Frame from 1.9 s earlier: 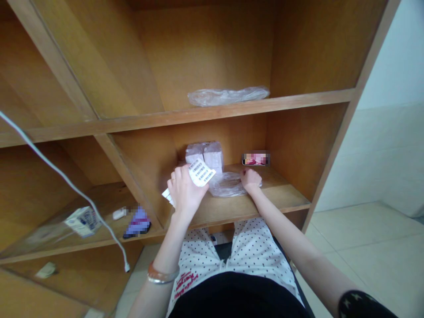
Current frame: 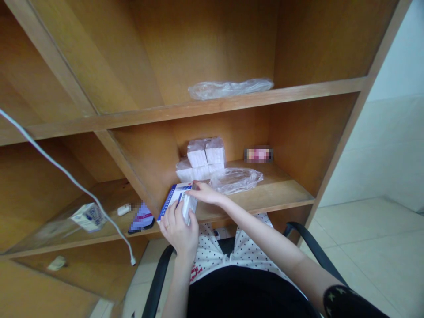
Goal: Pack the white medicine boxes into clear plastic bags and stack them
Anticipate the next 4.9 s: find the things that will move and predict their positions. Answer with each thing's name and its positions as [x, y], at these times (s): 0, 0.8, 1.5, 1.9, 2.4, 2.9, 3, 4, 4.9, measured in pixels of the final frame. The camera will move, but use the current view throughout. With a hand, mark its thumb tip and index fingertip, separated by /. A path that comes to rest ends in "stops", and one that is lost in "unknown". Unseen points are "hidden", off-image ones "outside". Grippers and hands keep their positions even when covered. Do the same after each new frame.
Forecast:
left hand: [191, 212]/[184, 201] [192, 210]/[176, 201] [193, 209]/[176, 199] [191, 209]/[177, 199] [193, 209]/[173, 202] stops
right hand: [186, 192]/[188, 191] [187, 181]/[185, 184] [185, 181]/[184, 181] [188, 178]/[185, 179] [184, 182]/[184, 182] [186, 180]/[184, 182] [187, 181]/[187, 180] [251, 177]/[241, 170] [246, 173]/[244, 167]

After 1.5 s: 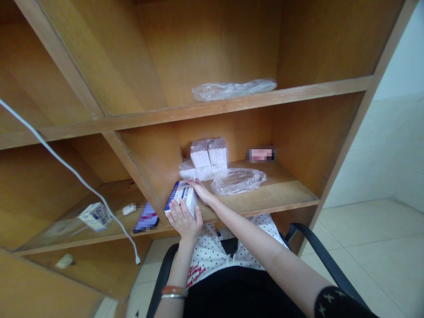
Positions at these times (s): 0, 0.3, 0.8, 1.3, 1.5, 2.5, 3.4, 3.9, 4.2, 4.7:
clear plastic bag: [238, 181] [238, 181] [238, 181] [238, 181] [238, 181] [243, 176] [237, 185] [237, 182] [234, 182] [234, 189]
right hand: [188, 181]/[187, 181] [191, 178]/[188, 179] [188, 181]/[187, 182] [190, 180]/[187, 182] [190, 181]/[191, 180] [254, 177]/[245, 170] [249, 173]/[247, 166] [254, 174]/[250, 169] [242, 176]/[238, 166] [236, 184]/[235, 184]

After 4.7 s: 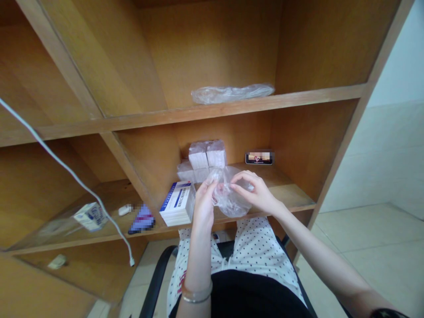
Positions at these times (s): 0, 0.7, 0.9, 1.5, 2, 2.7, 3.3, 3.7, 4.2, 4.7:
clear plastic bag: [230, 192] [231, 188] [232, 190] [233, 188] [231, 188] [220, 183] [225, 177] [224, 177] [262, 184] [266, 191]
left hand: [220, 181]/[219, 178] [209, 182]/[204, 179] [190, 183]/[185, 180] [213, 188]/[207, 179] [226, 189]/[222, 181] [219, 185]/[210, 176] [212, 190]/[202, 174] [187, 186]/[180, 182] [219, 187]/[214, 184] [251, 196]/[236, 186]
right hand: [233, 187]/[232, 186] [252, 167]/[252, 170] [256, 162]/[259, 165] [253, 171]/[256, 173] [248, 172]/[247, 170] [241, 181]/[237, 169] [254, 172]/[250, 158] [271, 161]/[266, 150] [317, 185]/[312, 175] [265, 233]/[259, 213]

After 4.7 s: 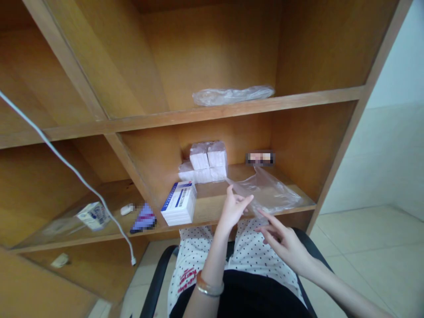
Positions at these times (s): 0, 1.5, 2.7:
clear plastic bag: [266, 192] [275, 191] [277, 196]
left hand: [251, 196]/[237, 186] [278, 203]/[271, 195] [272, 183]/[262, 179]
right hand: [266, 233]/[260, 213] [293, 186]/[290, 179] [268, 179]/[273, 171]

